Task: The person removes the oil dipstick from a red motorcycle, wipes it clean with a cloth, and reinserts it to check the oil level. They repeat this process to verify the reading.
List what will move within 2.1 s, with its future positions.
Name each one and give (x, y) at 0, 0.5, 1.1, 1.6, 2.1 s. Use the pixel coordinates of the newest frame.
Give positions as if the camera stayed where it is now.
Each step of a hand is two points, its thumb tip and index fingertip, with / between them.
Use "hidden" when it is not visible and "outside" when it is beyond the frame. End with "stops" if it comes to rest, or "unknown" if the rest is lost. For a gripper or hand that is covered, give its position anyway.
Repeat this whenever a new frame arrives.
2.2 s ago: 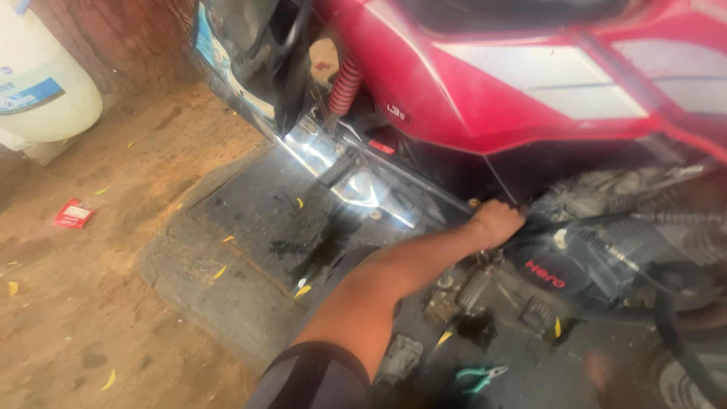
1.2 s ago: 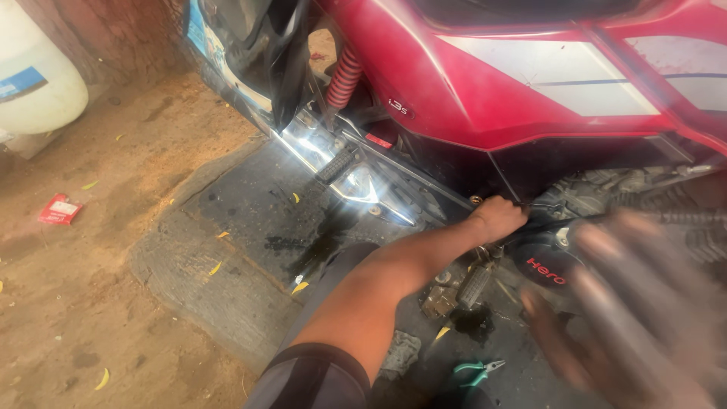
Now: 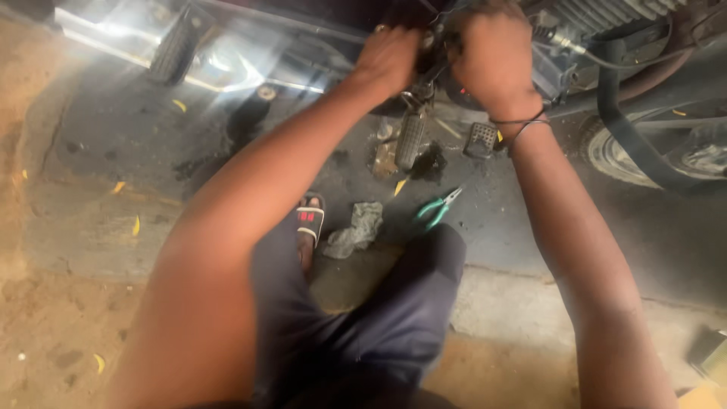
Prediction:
left hand: (414, 63)/(415, 46) (423, 54)/(426, 36) (409, 77)/(403, 81) (398, 68)/(405, 57) (397, 50)/(404, 48)
right hand: (450, 50)/(454, 40) (431, 46)/(442, 35) (431, 44)/(434, 41) (448, 57)/(453, 53) outside

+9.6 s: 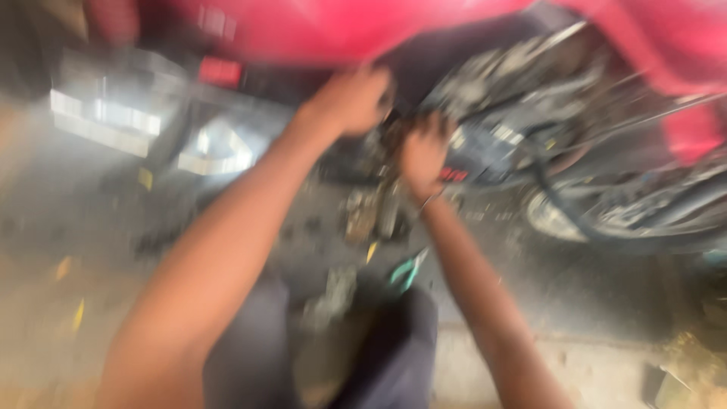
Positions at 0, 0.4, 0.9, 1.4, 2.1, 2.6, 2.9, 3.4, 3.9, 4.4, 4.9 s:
orange oil dipstick with grey cap: hidden hidden hidden hidden (417, 142) outside outside outside (692, 227) (667, 226) (607, 200)
left hand: (387, 103)/(383, 90) (398, 127)/(396, 118) (413, 110)/(414, 106) (442, 85)/(442, 79) (437, 49)/(458, 37) (518, 111)/(530, 113) (576, 191)/(583, 194) (611, 244)/(607, 238) (632, 214)/(646, 170) (606, 187)/(620, 167) (575, 152)/(597, 141)
right hand: (400, 129)/(410, 121) (390, 143)/(400, 122) (391, 136)/(400, 120) (388, 131)/(395, 119) (407, 145)/(433, 130) outside outside outside outside (712, 292)/(704, 286) (613, 251)/(656, 260)

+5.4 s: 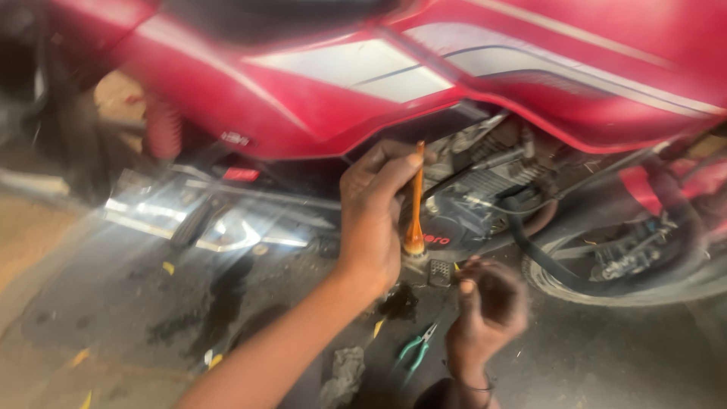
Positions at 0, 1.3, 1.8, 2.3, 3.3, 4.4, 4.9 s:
orange oil dipstick with grey cap: (416, 214) (399, 206) (404, 205) (405, 205) (434, 252) (493, 245) (479, 241)
left hand: (415, 158)/(423, 162) (401, 157)/(403, 163) (406, 157)/(407, 161) (406, 162)/(405, 170) (353, 195)/(352, 192) (411, 236)/(396, 239) (408, 233)/(397, 237)
right hand: (458, 280)/(475, 271) (355, 375)/(351, 383) (354, 375)/(349, 387) (397, 337)/(383, 319) (444, 246)/(459, 239) (551, 263)/(547, 259) (547, 267)/(546, 256)

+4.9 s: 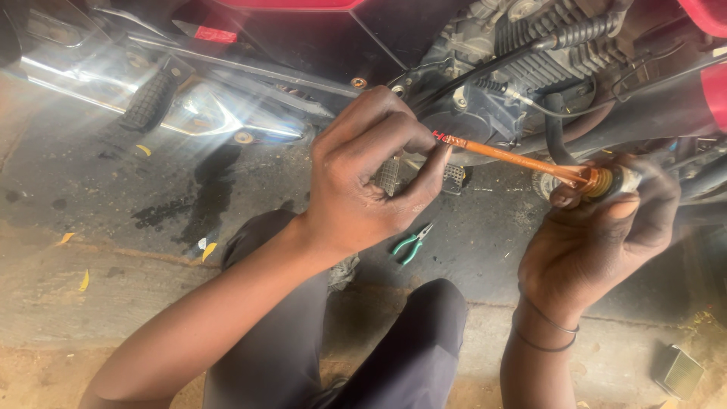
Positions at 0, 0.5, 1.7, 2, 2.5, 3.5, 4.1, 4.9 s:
orange oil dipstick with grey cap: (543, 166) (531, 164) (545, 186) (544, 187) (549, 188) hidden hidden hidden
grey cloth rag: (343, 273) (343, 273) (343, 273) (343, 273) (343, 273) (318, 263) (402, 200) (394, 187)
left hand: (442, 147)/(429, 155) (438, 146)/(424, 154) (446, 159)/(444, 137) (468, 166)/(457, 130) (445, 161)/(429, 154) (371, 146)/(359, 148) (360, 192)/(369, 159) (383, 196)/(392, 172)
right hand: (627, 208)/(619, 188) (624, 207)/(613, 183) (617, 206)/(615, 193) (610, 209)/(608, 192) (603, 207)/(603, 189) (311, 300)/(316, 284) (397, 236)/(395, 205) (379, 204)/(377, 186)

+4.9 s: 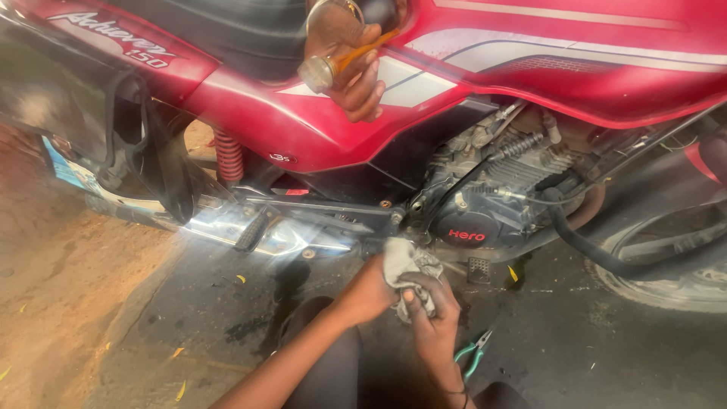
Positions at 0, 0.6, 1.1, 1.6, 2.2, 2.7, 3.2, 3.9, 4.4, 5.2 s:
orange oil dipstick with grey cap: (346, 57) (346, 57) (346, 57) (307, 90) (382, 205) (396, 218) (411, 196) (413, 201) (418, 196) (419, 195)
grey cloth rag: (411, 276) (423, 261) (427, 319) (476, 197) (423, 231) (467, 224) (411, 387) stops
left hand: (413, 288)/(418, 269) (412, 300)/(418, 279) (324, 179)/(294, 157) (300, 102)/(288, 91) (371, 210)/(368, 184) (378, 209)/(379, 193) (406, 201)/(412, 186) (415, 206)/(411, 196) (405, 215)/(414, 192) (402, 220)/(417, 193)
right hand: (406, 292)/(405, 279) (423, 283)/(425, 265) (422, 326)/(430, 304) (488, 216)/(515, 172) (432, 235)/(437, 213) (463, 260)/(486, 229) (408, 393)/(399, 363) (426, 383)/(427, 365) (423, 377)/(424, 364) (425, 368)/(426, 361)

